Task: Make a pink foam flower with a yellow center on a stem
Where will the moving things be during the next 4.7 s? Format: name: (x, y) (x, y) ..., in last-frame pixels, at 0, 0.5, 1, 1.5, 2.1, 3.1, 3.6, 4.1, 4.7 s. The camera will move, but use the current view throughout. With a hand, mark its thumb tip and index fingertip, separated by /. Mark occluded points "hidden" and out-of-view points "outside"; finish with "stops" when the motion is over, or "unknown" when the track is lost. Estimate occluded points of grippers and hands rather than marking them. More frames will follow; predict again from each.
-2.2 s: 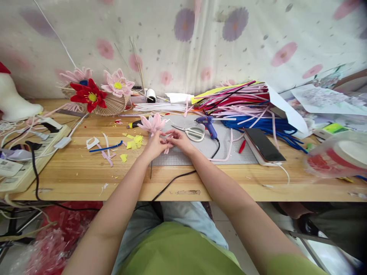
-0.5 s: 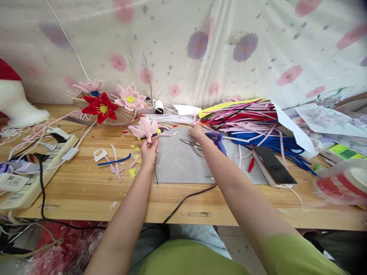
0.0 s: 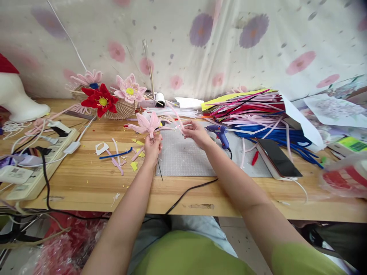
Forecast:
pink flower on a wire stem: (149, 125) (155, 130) (148, 127) (154, 126) (163, 129) (165, 130) (171, 130) (170, 132) (166, 132)
long pink pipe cleaner: (179, 121) (176, 146) (181, 144) (195, 135) (192, 151) (186, 145) (187, 149) (181, 148) (179, 151)
left hand: (163, 134)/(157, 135) (173, 140)/(162, 138) (171, 140)/(160, 137) (159, 134)/(160, 139) (165, 140)/(169, 140) (166, 140)/(168, 141) (172, 141)/(173, 139) (170, 143)/(170, 143) (176, 143)/(171, 142)
right hand: (182, 130)/(183, 126) (177, 150)/(177, 146) (180, 142)/(184, 136) (191, 134)/(190, 136) (185, 154)/(182, 156) (189, 146)/(180, 140) (182, 145)/(180, 145) (178, 143)/(179, 147) (177, 144)/(174, 148)

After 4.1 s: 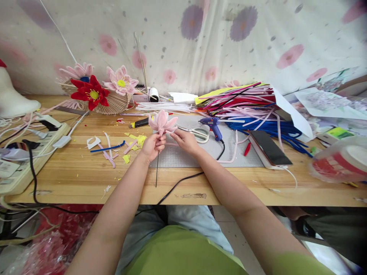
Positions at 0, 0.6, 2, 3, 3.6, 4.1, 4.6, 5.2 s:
pink flower on a wire stem: (162, 124) (157, 124) (167, 124) (162, 124) (162, 123) (161, 124) (141, 122) (162, 125)
long pink pipe cleaner: (174, 140) (172, 142) (174, 137) (172, 139) (171, 137) (170, 137) (157, 154) (163, 166)
left hand: (162, 135)/(162, 135) (168, 133)/(164, 134) (172, 134)/(171, 137) (160, 128)/(163, 135) (167, 131)/(162, 136) (167, 133)/(164, 135) (153, 126)/(152, 132) (173, 142)/(168, 139)
right hand: (170, 134)/(172, 139) (169, 136)/(167, 140) (171, 133)/(169, 133) (170, 135)/(170, 138) (169, 134)/(168, 136) (167, 136)/(165, 136) (214, 140)/(220, 147) (209, 126)/(210, 126)

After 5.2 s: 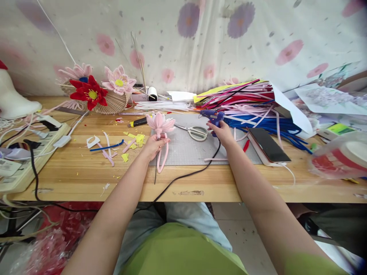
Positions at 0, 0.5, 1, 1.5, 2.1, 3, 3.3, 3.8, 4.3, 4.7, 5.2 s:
blue hot glue gun: (214, 117) (190, 132) (190, 133) (189, 132) (189, 133) (190, 131) (190, 132) (190, 133) (191, 132) (191, 132) (215, 121)
right hand: (207, 124)/(208, 124) (186, 139)/(191, 142) (185, 140)/(192, 142) (185, 138)/(192, 141) (185, 140)/(190, 141) (186, 139)/(189, 140) (185, 139)/(189, 140) (186, 140)/(190, 141) (186, 139)/(189, 140) (187, 139)/(190, 140) (209, 124)/(213, 128)

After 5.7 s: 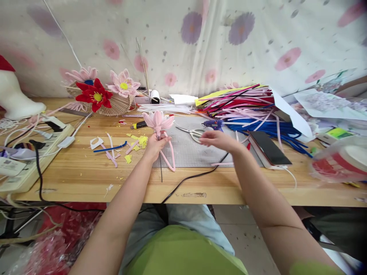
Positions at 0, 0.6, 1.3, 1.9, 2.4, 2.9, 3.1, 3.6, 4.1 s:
long pink pipe cleaner: (173, 166) (181, 125) (179, 126) (179, 123) (169, 122) (170, 122) (170, 123) (170, 120) (171, 119)
left hand: (173, 138)/(166, 132) (161, 128)/(165, 132) (158, 132)/(161, 132) (156, 128)/(159, 130) (160, 130)/(160, 132) (153, 129)/(162, 134) (153, 127)/(162, 134) (155, 126)/(163, 134) (153, 128)/(158, 134)
right hand: (198, 141)/(200, 142) (182, 128)/(181, 133) (173, 135)/(171, 136) (179, 131)/(176, 133) (170, 129)/(168, 131) (170, 128)/(167, 130) (170, 128)/(167, 129) (170, 129)/(166, 129) (166, 128)/(165, 129)

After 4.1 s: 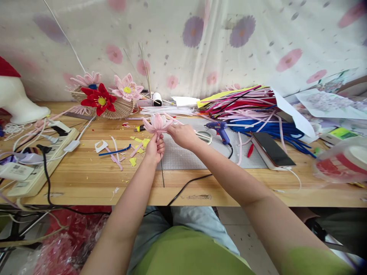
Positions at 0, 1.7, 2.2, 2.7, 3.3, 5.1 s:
pink flower on a wire stem: (158, 125) (161, 111) (159, 114) (158, 116) (165, 116) hidden
long pink pipe cleaner: (175, 121) (170, 129) (141, 112) (161, 85) (198, 102) (154, 107)
left hand: (157, 131)/(162, 137) (160, 118)/(167, 121) unknown
right hand: (170, 131)/(169, 132) (167, 131)/(164, 126) (149, 122)/(144, 115) (164, 97)/(162, 106) (189, 110)/(186, 114) (153, 106)/(154, 111)

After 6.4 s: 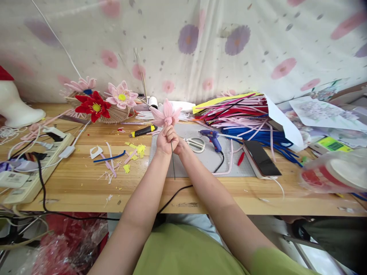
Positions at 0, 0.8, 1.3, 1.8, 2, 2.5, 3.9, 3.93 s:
pink flower on a wire stem: (166, 115) (168, 123) (169, 127) (168, 127) (167, 126) stops
long pink pipe cleaner: hidden (150, 130) (178, 122) (182, 124) (183, 124) (178, 126) (164, 133) (164, 133)
right hand: (168, 133)/(168, 134) (151, 130)/(148, 130) (178, 119)/(176, 120) (182, 124)/(178, 121) (182, 124)/(178, 122) (179, 126)/(178, 128) (168, 131)/(170, 134) (168, 131)/(170, 135)

